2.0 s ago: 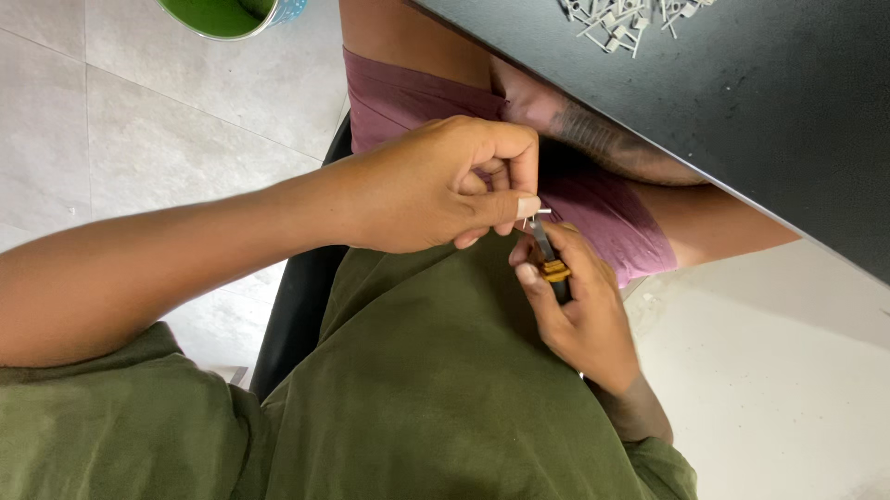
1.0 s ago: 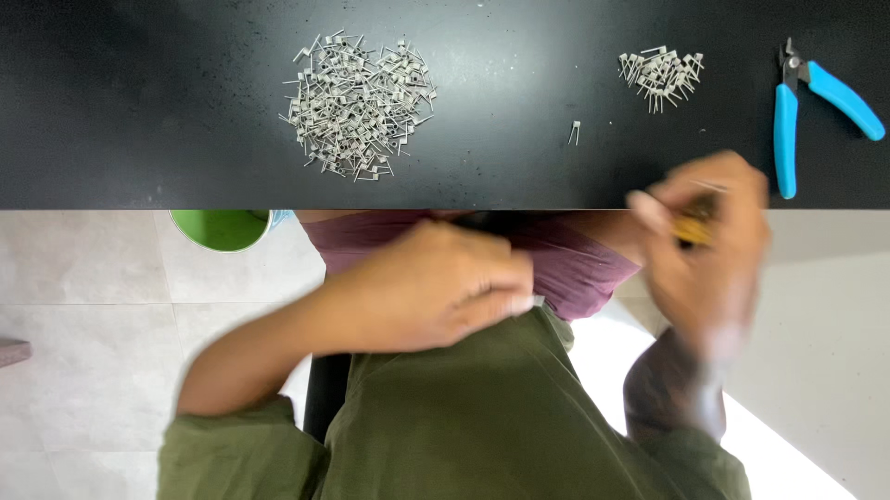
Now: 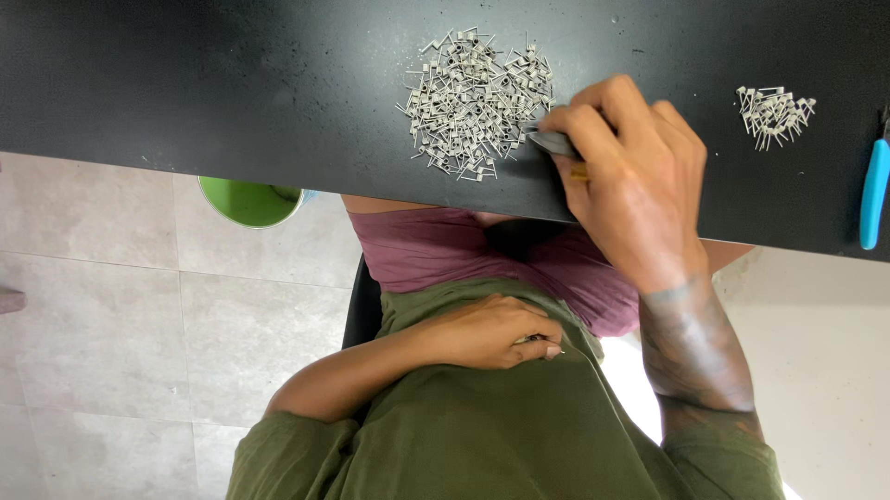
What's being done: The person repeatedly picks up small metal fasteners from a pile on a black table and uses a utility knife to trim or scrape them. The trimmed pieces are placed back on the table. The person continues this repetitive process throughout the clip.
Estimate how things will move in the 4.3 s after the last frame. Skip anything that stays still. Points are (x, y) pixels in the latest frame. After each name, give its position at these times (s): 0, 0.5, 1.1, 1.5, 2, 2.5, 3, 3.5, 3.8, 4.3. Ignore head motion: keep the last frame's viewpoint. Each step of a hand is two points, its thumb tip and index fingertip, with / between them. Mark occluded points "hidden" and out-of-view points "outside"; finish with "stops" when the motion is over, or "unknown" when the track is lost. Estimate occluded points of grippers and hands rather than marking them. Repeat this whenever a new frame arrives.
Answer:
yellow and black pliers: (573, 161) (685, 304) (654, 301) (562, 303) (559, 302) (562, 328) (571, 331) (595, 372) (607, 369) (596, 316)
yellow-handled pin tool: (528, 340) (532, 287) (526, 291) (491, 282) (489, 281) (481, 300) (486, 301) (542, 412) (542, 415) (501, 296)
small two-pronged metal fastener: hidden hidden (581, 269) (534, 258) (533, 261) (536, 295) (540, 292) (527, 424) (531, 420) (547, 277)
left hand: (550, 348)/(547, 358) (559, 288)/(589, 259) (560, 298)/(576, 265) (521, 282)/(524, 268) (516, 278)/(518, 269) (531, 285)/(505, 322) (533, 278)/(537, 295) (542, 416)/(506, 443) (539, 408)/(514, 460) (534, 266)/(556, 281)
right hand: (577, 140)/(555, 125) (612, 279)/(621, 269) (611, 291)/(654, 273) (539, 297)/(539, 270) (532, 297)/(531, 275) (532, 319)/(531, 306) (536, 323)/(535, 310) (593, 371)/(558, 355) (581, 341)/(560, 347) (560, 306)/(556, 272)

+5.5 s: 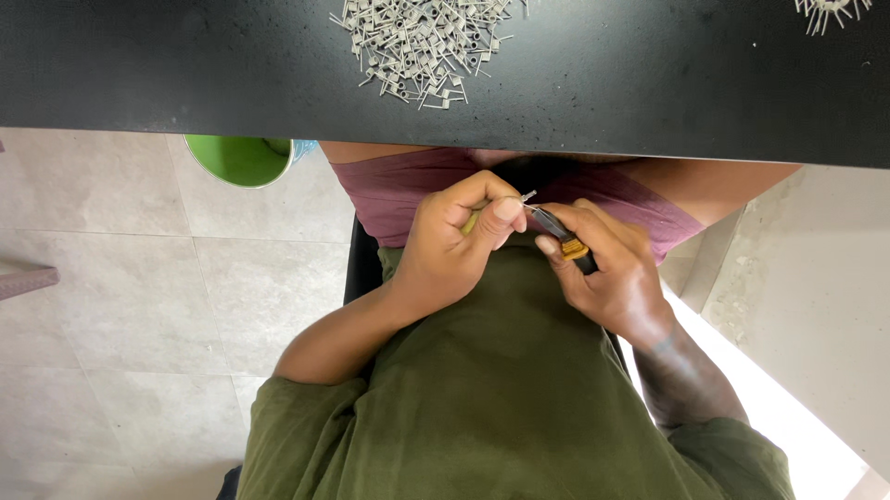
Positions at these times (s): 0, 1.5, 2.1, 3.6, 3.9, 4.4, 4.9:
yellow and black pliers: (572, 246) (596, 233) (596, 260) (552, 264) (549, 269) (553, 269) (563, 273)
yellow-handled pin tool: (474, 219) (515, 230) (510, 246) hidden hidden hidden hidden
small two-pronged metal fastener: (527, 203) (534, 190) (524, 252) (463, 286) (465, 286) (472, 287) (473, 285)
left hand: (513, 195)/(522, 224) (519, 209)/(530, 188) (496, 250)/(505, 235) (458, 268)/(453, 273) (454, 270)/(457, 271) (464, 268)/(464, 273) (465, 265)/(464, 271)
right hand: (537, 237)/(533, 211) (584, 213)/(558, 194) (607, 211)/(558, 208) (556, 227)/(502, 220) (550, 236)/(496, 216) (540, 229)/(502, 221) (547, 259)/(520, 213)

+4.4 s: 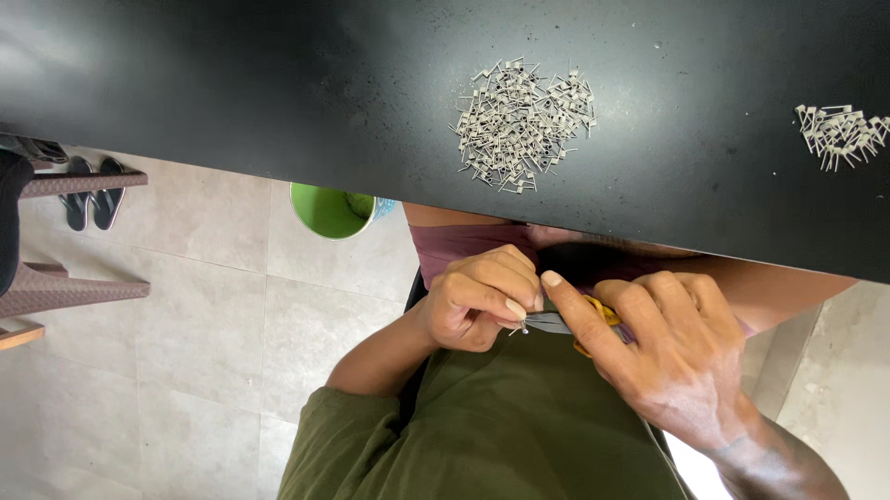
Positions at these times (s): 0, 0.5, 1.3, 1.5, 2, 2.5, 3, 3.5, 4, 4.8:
yellow and black pliers: (590, 322) (598, 329) (578, 334) (578, 336) (571, 348) (568, 348) (564, 351) (595, 345) (557, 330) (554, 333)
small two-pronged metal fastener: (521, 326) (523, 324) (524, 322) (524, 323) (500, 337) (491, 361) (490, 373) (520, 271) (532, 290) (529, 288)
left hand: (517, 310)/(517, 313) (518, 307)/(517, 311) (522, 313)/(517, 310) (521, 313)/(517, 313) (487, 324)/(497, 327) (488, 353)/(492, 355) (488, 367)/(489, 370) (527, 265)/(516, 279) (526, 279)/(513, 289) (522, 282)/(508, 288)
right hand: (581, 288)/(551, 278) (586, 317)/(566, 275) (577, 320)/(552, 285) (572, 321)/(553, 285) (567, 334)/(537, 304) (565, 324)/(533, 319) (562, 318)/(535, 323) (561, 344)/(555, 314) (533, 331)/(533, 303) (528, 329)/(531, 309)

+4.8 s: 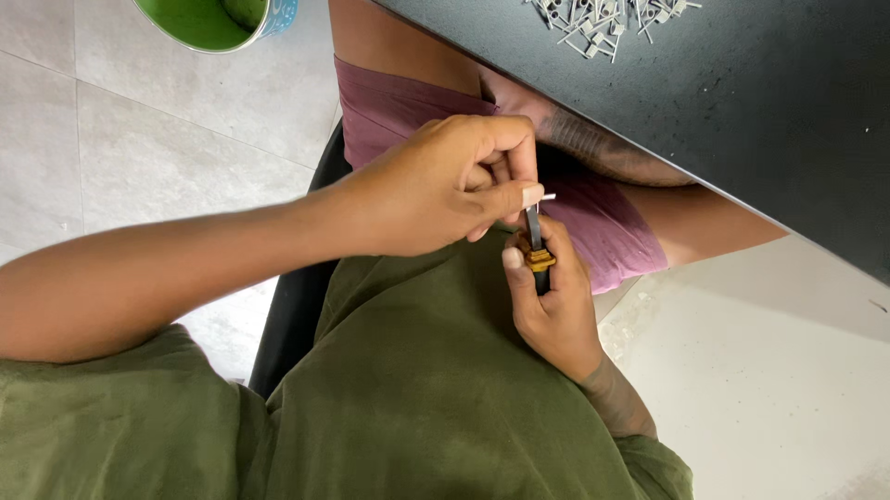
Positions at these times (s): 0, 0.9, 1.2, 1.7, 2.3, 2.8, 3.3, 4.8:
yellow and black pliers: (540, 258) (625, 281) (685, 295) (799, 332) outside outside outside (863, 287)
yellow-handled pin tool: hidden hidden (697, 173) (671, 111) (628, 3) outside (539, 19) (621, 277)
small two-pronged metal fastener: (538, 201) (562, 238) (759, 228) outside hidden hidden hidden hidden
left hand: (541, 195)/(520, 199) (567, 229)/(539, 240) (768, 213)/(723, 219) (878, 26)/(836, 42) outside/(603, 30) outside outside/(608, 41) (675, 304)/(711, 269)
right hand: (511, 250)/(512, 221) (593, 284)/(591, 237) (655, 288)/(653, 242) (766, 320)/(775, 279) outside outside outside (803, 223)/(864, 192)

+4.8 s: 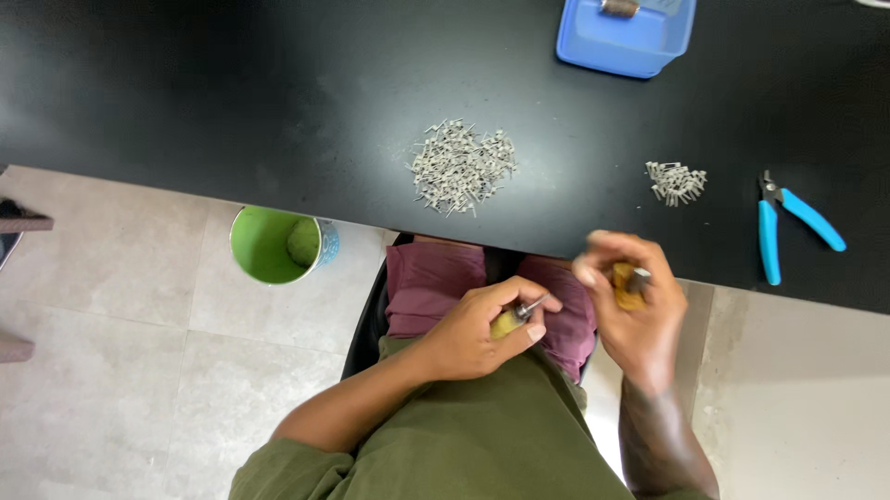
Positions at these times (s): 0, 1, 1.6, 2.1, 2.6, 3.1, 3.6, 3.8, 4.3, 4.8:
yellow and black pliers: (629, 286) (606, 333) (536, 329) (536, 336) (547, 354) (561, 371) (564, 376) (566, 360) (555, 339) (547, 335)
yellow-handled pin tool: (508, 321) (490, 305) (468, 304) (465, 306) (472, 313) (493, 355) (515, 398) (511, 394) (491, 311) (491, 309)
small two-pronged metal fastener: hidden (536, 285) (512, 289) (511, 294) (524, 316) (513, 358) (501, 407) (500, 399) (527, 291) (525, 296)
left hand: (541, 327)/(555, 303) (523, 307)/(529, 281) (502, 297)/(508, 281) (497, 299)/(504, 290) (510, 301)/(506, 325) (521, 327)/(514, 350) (515, 396)/(487, 424) (511, 384)/(478, 435) (523, 287)/(534, 308) (520, 284)/(522, 310)
right hand: (581, 264)/(594, 242) (582, 325)/(604, 299) (517, 322)/(520, 293) (510, 327)/(511, 314) (515, 344)/(522, 339) (532, 368)/(526, 354) (557, 363)/(532, 357) (548, 345)/(536, 340) (529, 330)/(530, 302) (525, 322)/(523, 303)

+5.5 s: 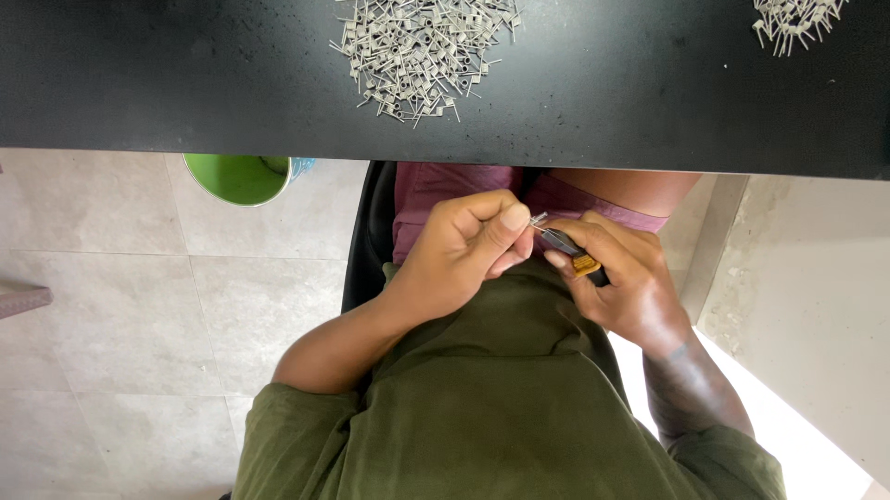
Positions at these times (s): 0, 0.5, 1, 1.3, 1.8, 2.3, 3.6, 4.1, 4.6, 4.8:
yellow and black pliers: (584, 262) (592, 255) (587, 248) (593, 243) (587, 283) (549, 296) (553, 276) (551, 278) (544, 289) (536, 288)
yellow-handled pin tool: (495, 257) (499, 258) (498, 248) (507, 245) (508, 270) hidden hidden hidden hidden hidden
small two-pronged metal fastener: (538, 222) (541, 223) (528, 204) (528, 198) (520, 273) (471, 280) (476, 288) (479, 288) (474, 293) (472, 292)
left hand: (521, 210)/(528, 255) (533, 208)/(528, 267) (497, 205)/(527, 193) (509, 220)/(521, 201) (491, 267)/(499, 259) (450, 264)/(464, 270) (470, 271)/(471, 275) (474, 266)/(469, 275) (468, 289)/(464, 284) (470, 287)/(463, 285)
right hand: (542, 249)/(536, 225) (558, 242)/(545, 226) (562, 231)/(545, 215) (583, 221)/(555, 207) (582, 233)/(551, 227) (539, 280)/(515, 231) (549, 245)/(502, 220) (549, 239)/(504, 222) (549, 265)/(509, 235) (538, 269)/(505, 233)

